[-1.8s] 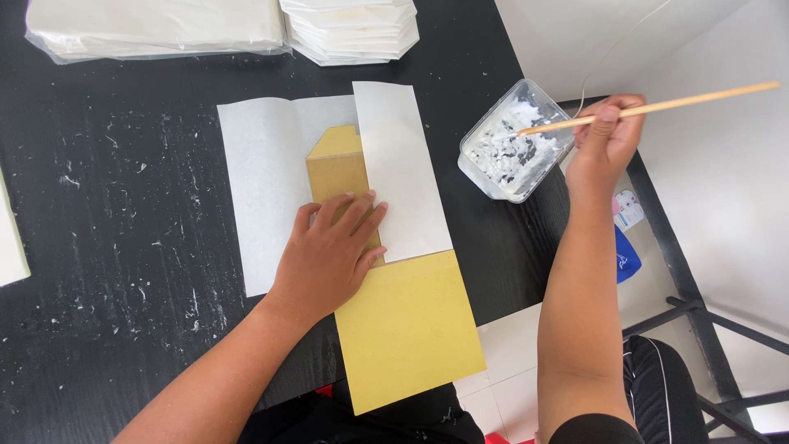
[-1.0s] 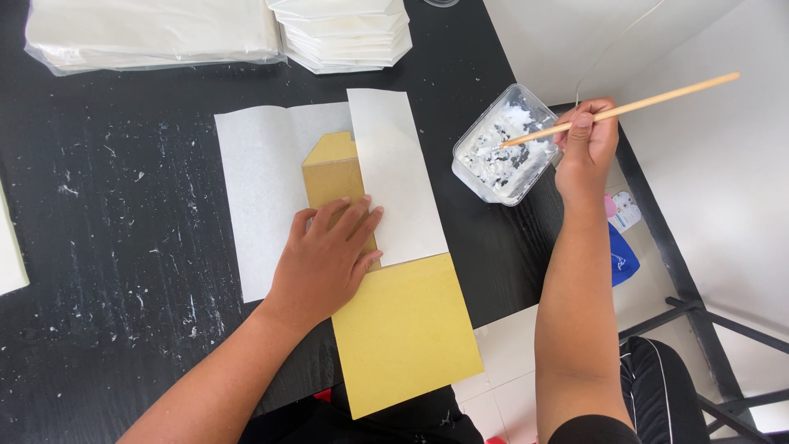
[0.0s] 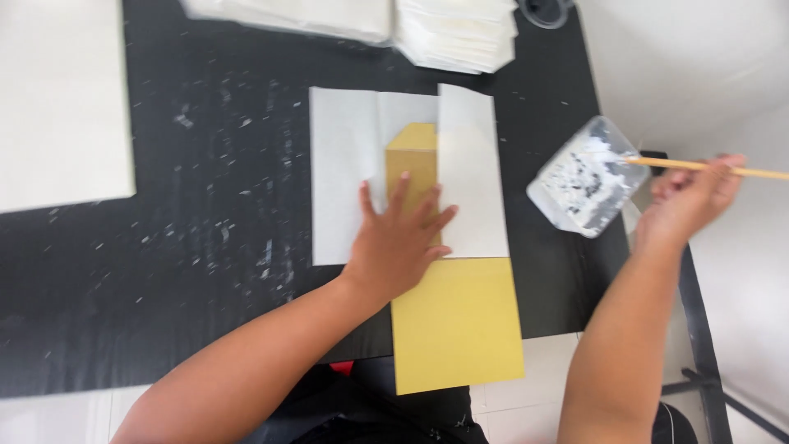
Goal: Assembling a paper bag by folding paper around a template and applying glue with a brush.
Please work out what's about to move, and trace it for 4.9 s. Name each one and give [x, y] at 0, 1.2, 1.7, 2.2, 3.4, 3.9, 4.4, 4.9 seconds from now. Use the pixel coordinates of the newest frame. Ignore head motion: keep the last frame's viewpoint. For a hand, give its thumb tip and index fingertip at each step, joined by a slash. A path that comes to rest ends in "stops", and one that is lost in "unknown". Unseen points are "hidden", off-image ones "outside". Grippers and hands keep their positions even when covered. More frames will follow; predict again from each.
wooden glue brush: [709, 168] [439, 164] [434, 167] [429, 174] [430, 168] [437, 158] [442, 160] [407, 99]
left hand: [446, 250]/[453, 205] [444, 247]/[447, 213] [442, 248]/[447, 212] [444, 245]/[445, 212] [443, 245]/[437, 220] [448, 247]/[448, 205] [446, 248]/[446, 209] [451, 248]/[457, 206]
right hand: [732, 160]/[711, 165] [414, 176]/[413, 170] [410, 178]/[409, 173] [396, 196]/[394, 193] [415, 186]/[407, 190] [408, 175]/[407, 171] [409, 173]/[409, 169] [381, 105]/[387, 104]

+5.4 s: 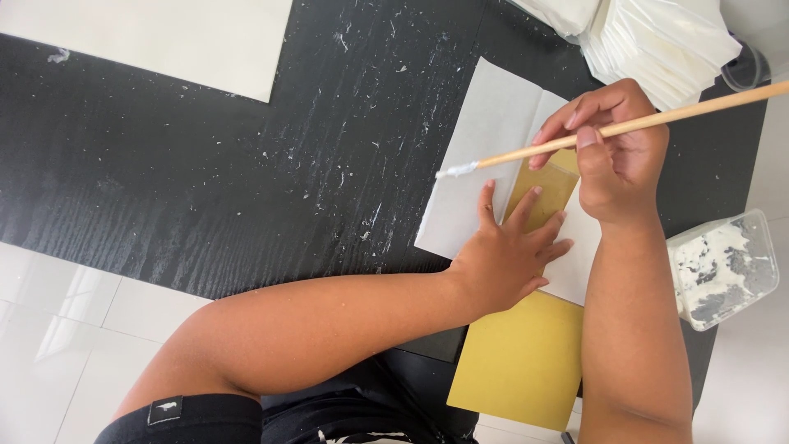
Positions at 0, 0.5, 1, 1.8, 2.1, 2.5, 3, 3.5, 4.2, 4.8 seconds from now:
wooden glue brush: [626, 126] [629, 110] [627, 96] [642, 107] [642, 107] [649, 108] [642, 115] [642, 111] [661, 104] [649, 94]
right hand: [577, 124]/[575, 125] [590, 102]/[580, 103] [567, 102]/[563, 98] [598, 97]/[598, 93] [594, 99]/[595, 93] [592, 101]/[592, 97] [569, 120]/[572, 120] [571, 115]/[574, 114] [600, 92]/[604, 88] [593, 92]/[595, 89]

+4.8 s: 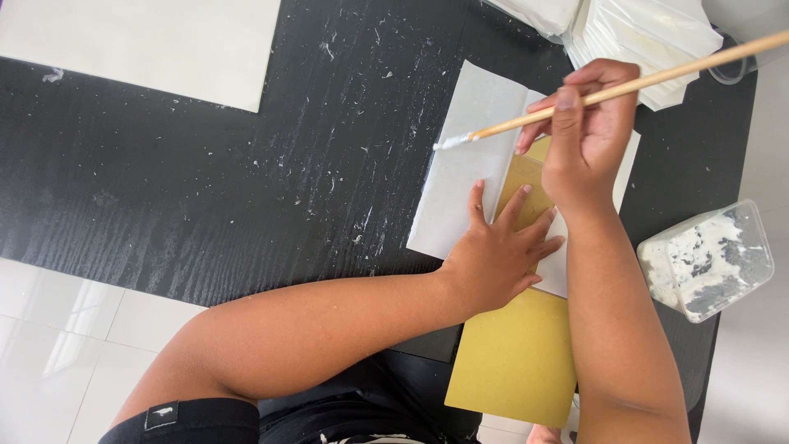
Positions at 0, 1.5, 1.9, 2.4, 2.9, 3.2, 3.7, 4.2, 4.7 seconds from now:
wooden glue brush: [623, 89] outside outside outside outside outside outside outside [697, 79]
right hand: [568, 89]/[571, 86] outside outside outside outside outside outside outside [678, 62]/[674, 60]

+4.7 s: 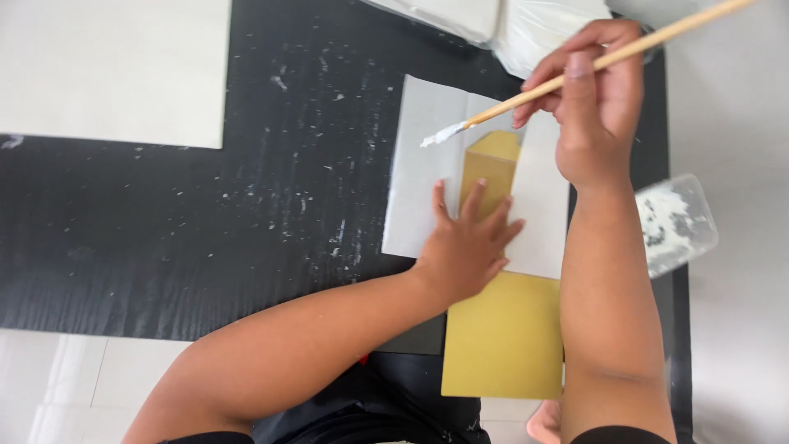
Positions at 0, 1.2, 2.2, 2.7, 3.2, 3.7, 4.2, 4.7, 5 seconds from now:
wooden glue brush: [592, 67] [513, 45] [531, 38] [530, 41] [537, 33] [538, 34] [533, 36] [546, 33] [545, 33]
right hand: [573, 56]/[573, 53] [512, 26]/[509, 30] [509, 35]/[506, 35] [516, 35]/[515, 30] [507, 34]/[511, 31] [508, 38]/[514, 36] [503, 41]/[511, 41] stops

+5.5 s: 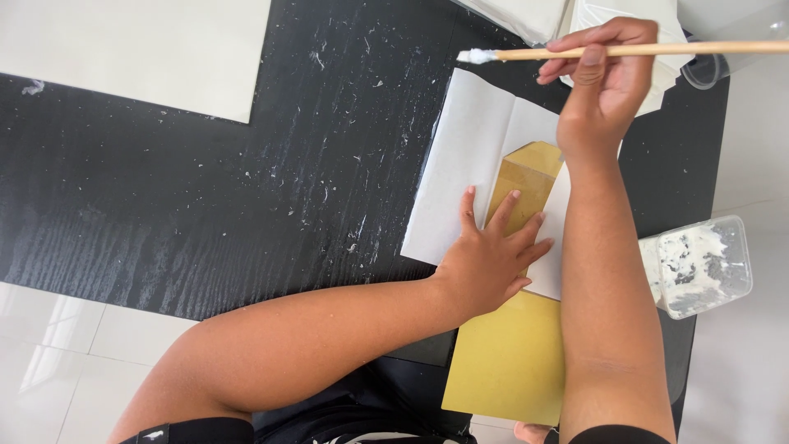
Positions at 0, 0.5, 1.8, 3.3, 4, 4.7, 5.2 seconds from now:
wooden glue brush: [635, 51] [636, 51] [622, 50] outside outside stops
left hand: [531, 283]/[551, 239] [532, 283]/[552, 239] [532, 283]/[552, 240] [526, 288]/[544, 250] [528, 284]/[553, 244] [503, 130]/[493, 85] [489, 99]/[499, 71]
right hand: [596, 41]/[591, 38] [585, 44]/[586, 41] [589, 44]/[587, 49] outside [576, 179]/[595, 144] [576, 184]/[581, 144] [575, 184]/[580, 144]

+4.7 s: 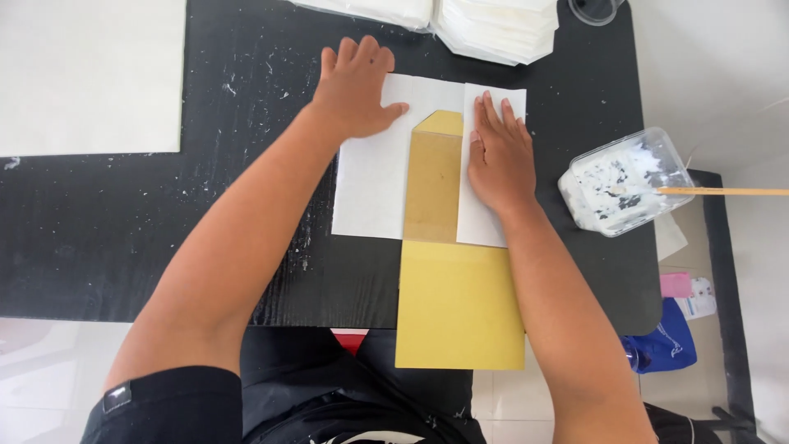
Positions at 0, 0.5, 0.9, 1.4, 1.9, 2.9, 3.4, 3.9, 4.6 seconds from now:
white paper sheet: [429, 160] [431, 159] [432, 160] [438, 164] [462, 161] [464, 166] [468, 161] [458, 160] [425, 172]
left hand: [405, 107]/[385, 72] [368, 81]/[376, 57] [378, 166]/[337, 88] [404, 231]/[339, 161] [420, 217]/[401, 155] [456, 272]/[463, 235] [473, 216]/[480, 172] [491, 131]/[486, 88] [430, 298]/[436, 237]
right hand: [480, 136]/[477, 100] [481, 137]/[477, 101] [479, 137]/[477, 102] [491, 140]/[481, 97] [497, 124]/[492, 92] [503, 120]/[497, 91] [539, 115]/[513, 84] [541, 112]/[514, 88] [458, 148]/[465, 105]

